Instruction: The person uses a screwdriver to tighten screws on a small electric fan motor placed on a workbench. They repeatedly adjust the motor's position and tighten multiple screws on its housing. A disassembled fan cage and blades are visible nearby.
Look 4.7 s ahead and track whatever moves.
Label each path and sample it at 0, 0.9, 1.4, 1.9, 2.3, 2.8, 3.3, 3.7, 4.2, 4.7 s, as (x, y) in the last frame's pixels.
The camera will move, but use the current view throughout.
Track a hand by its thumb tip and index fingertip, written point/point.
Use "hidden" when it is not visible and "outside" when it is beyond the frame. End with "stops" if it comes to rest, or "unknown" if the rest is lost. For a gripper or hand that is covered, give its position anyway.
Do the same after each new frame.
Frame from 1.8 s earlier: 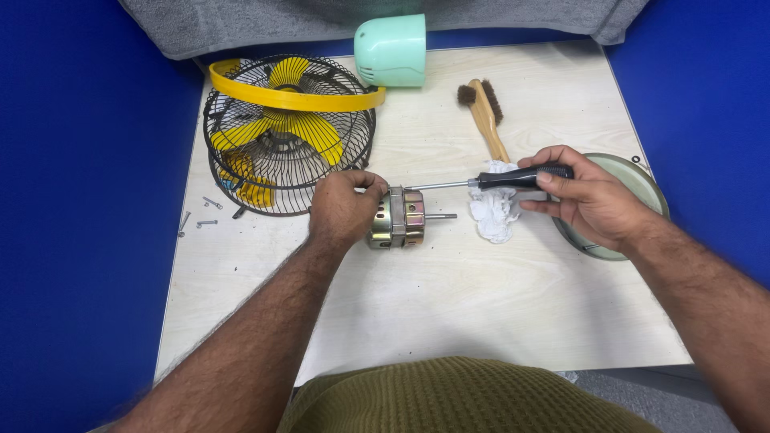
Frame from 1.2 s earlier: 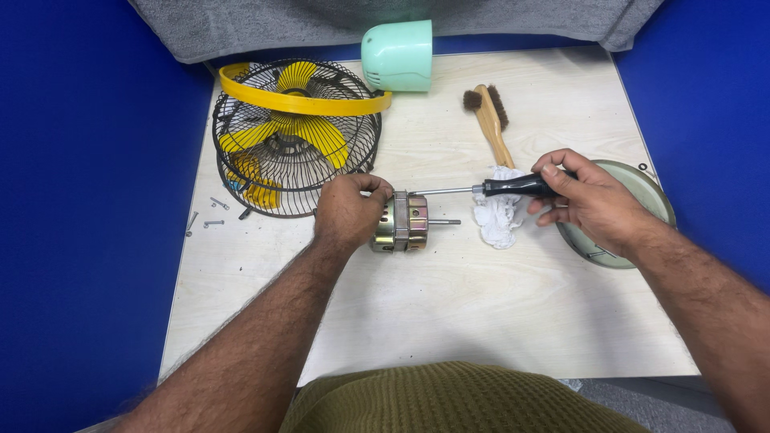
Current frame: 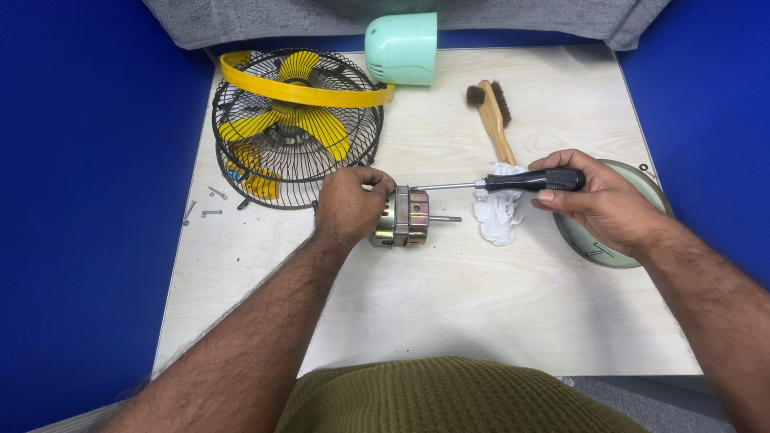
right hand: (545, 190)/(539, 176) (553, 156)/(541, 163) (550, 175)/(544, 160) (562, 165)/(553, 158) (558, 152)/(550, 151) (554, 152)/(535, 170) (551, 182)/(543, 168) (555, 167)/(546, 142) (558, 157)/(547, 156) (556, 164)/(543, 162)

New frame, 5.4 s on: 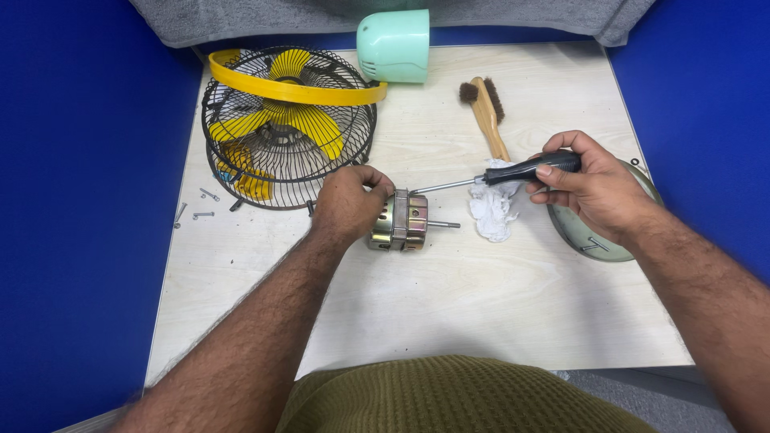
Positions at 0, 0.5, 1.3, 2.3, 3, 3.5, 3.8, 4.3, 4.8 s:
black-handled screwdriver: (497, 176) (496, 178) (495, 179) (500, 189) (502, 192) (504, 194) (501, 198) stops
right hand: (544, 166)/(542, 158) (540, 160)/(536, 159) (547, 156)/(540, 160) (541, 189)/(533, 177) (546, 189)/(536, 182) (551, 181)/(539, 192) (546, 186)/(535, 194) (545, 188)/(534, 198) (547, 187)/(534, 201)

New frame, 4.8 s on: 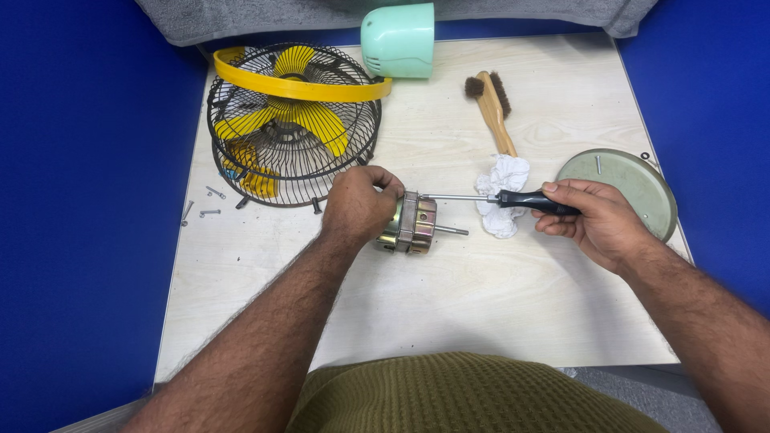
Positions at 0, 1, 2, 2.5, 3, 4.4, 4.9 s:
right hand: (555, 184)/(542, 199) (548, 211)/(539, 213) (551, 194)/(531, 206) (551, 194)/(531, 207) (551, 194)/(531, 207) (546, 199)/(529, 209) (554, 215)/(550, 199)

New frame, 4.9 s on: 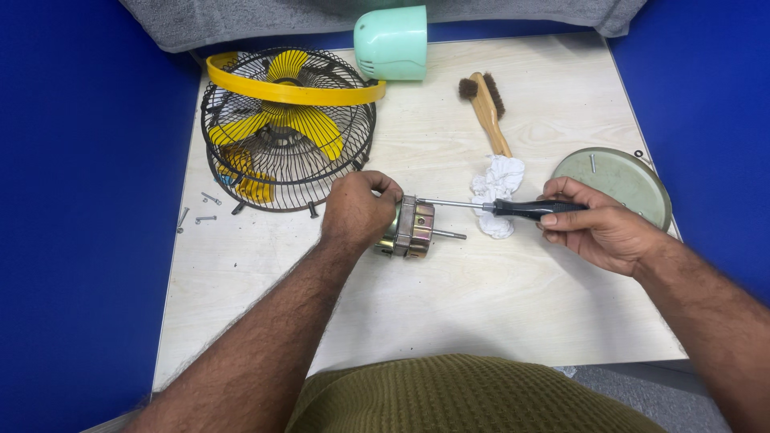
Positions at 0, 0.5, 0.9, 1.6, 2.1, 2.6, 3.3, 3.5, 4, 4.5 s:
right hand: (549, 215)/(545, 200) (554, 204)/(549, 192) (555, 199)/(546, 189) (557, 199)/(547, 188) (551, 185)/(547, 179) (549, 174)/(540, 178) (548, 191)/(548, 184) (551, 194)/(545, 193) (560, 198)/(547, 191) (556, 191)/(543, 203)

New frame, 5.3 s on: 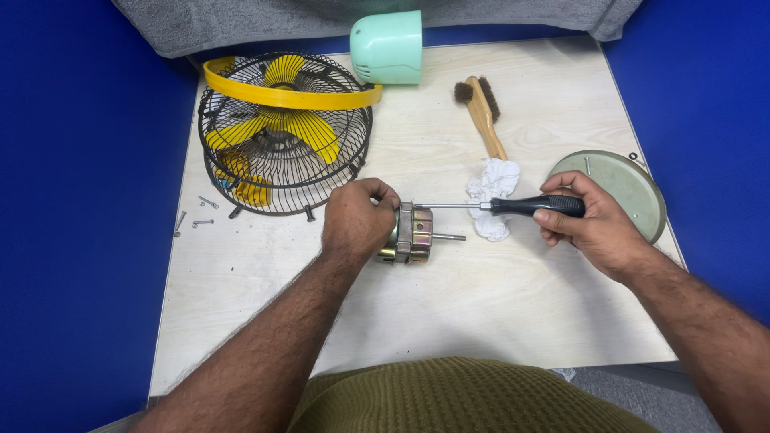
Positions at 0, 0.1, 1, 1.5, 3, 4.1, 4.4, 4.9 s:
black-handled screwdriver: (499, 206) (500, 208) (525, 208) (484, 197) (450, 167) (416, 162) stops
metal fan motor: (403, 233) (403, 234) (407, 228) (418, 241) (405, 238) stops
small steel bolt: (203, 221) (203, 221) (203, 221) (203, 221) (203, 221) (305, 203) (337, 198) (413, 195)
left hand: (391, 206)/(395, 208) (391, 206)/(395, 207) (388, 188)/(379, 199) (410, 244)/(394, 218) (202, 243)/(208, 235) (235, 245)/(230, 241) (350, 217)/(342, 212) (396, 197)/(396, 198)
right hand: (542, 211)/(542, 195) (539, 212)/(535, 205) (567, 213)/(537, 215) (452, 233)/(462, 242) (456, 191)/(463, 202) (433, 163)/(451, 145) (391, 168)/(379, 161) (437, 187)/(431, 187)

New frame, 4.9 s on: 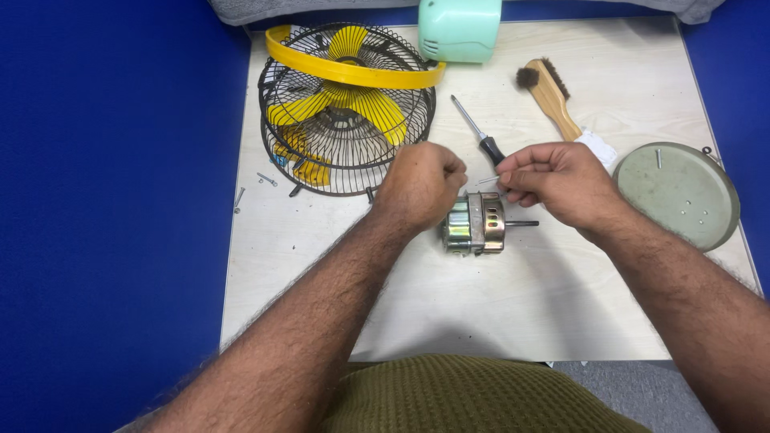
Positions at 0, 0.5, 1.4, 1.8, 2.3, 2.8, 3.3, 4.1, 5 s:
small steel bolt: (488, 180) (485, 189) (478, 191) (482, 191) (475, 196) (474, 191) hidden hidden hidden
left hand: (462, 180)/(460, 181) (443, 187)/(440, 191) (451, 189)/(449, 196) (452, 188)/(449, 194) (453, 190)/(452, 199) (446, 192)/(450, 196) (449, 190)/(444, 198) (453, 187)/(441, 198) (449, 192)/(446, 198)
right hand: (508, 174)/(499, 174) (498, 188)/(492, 189) (481, 202)/(491, 202) (487, 204)/(493, 197) (485, 198)/(483, 203) (471, 208)/(484, 198) stops

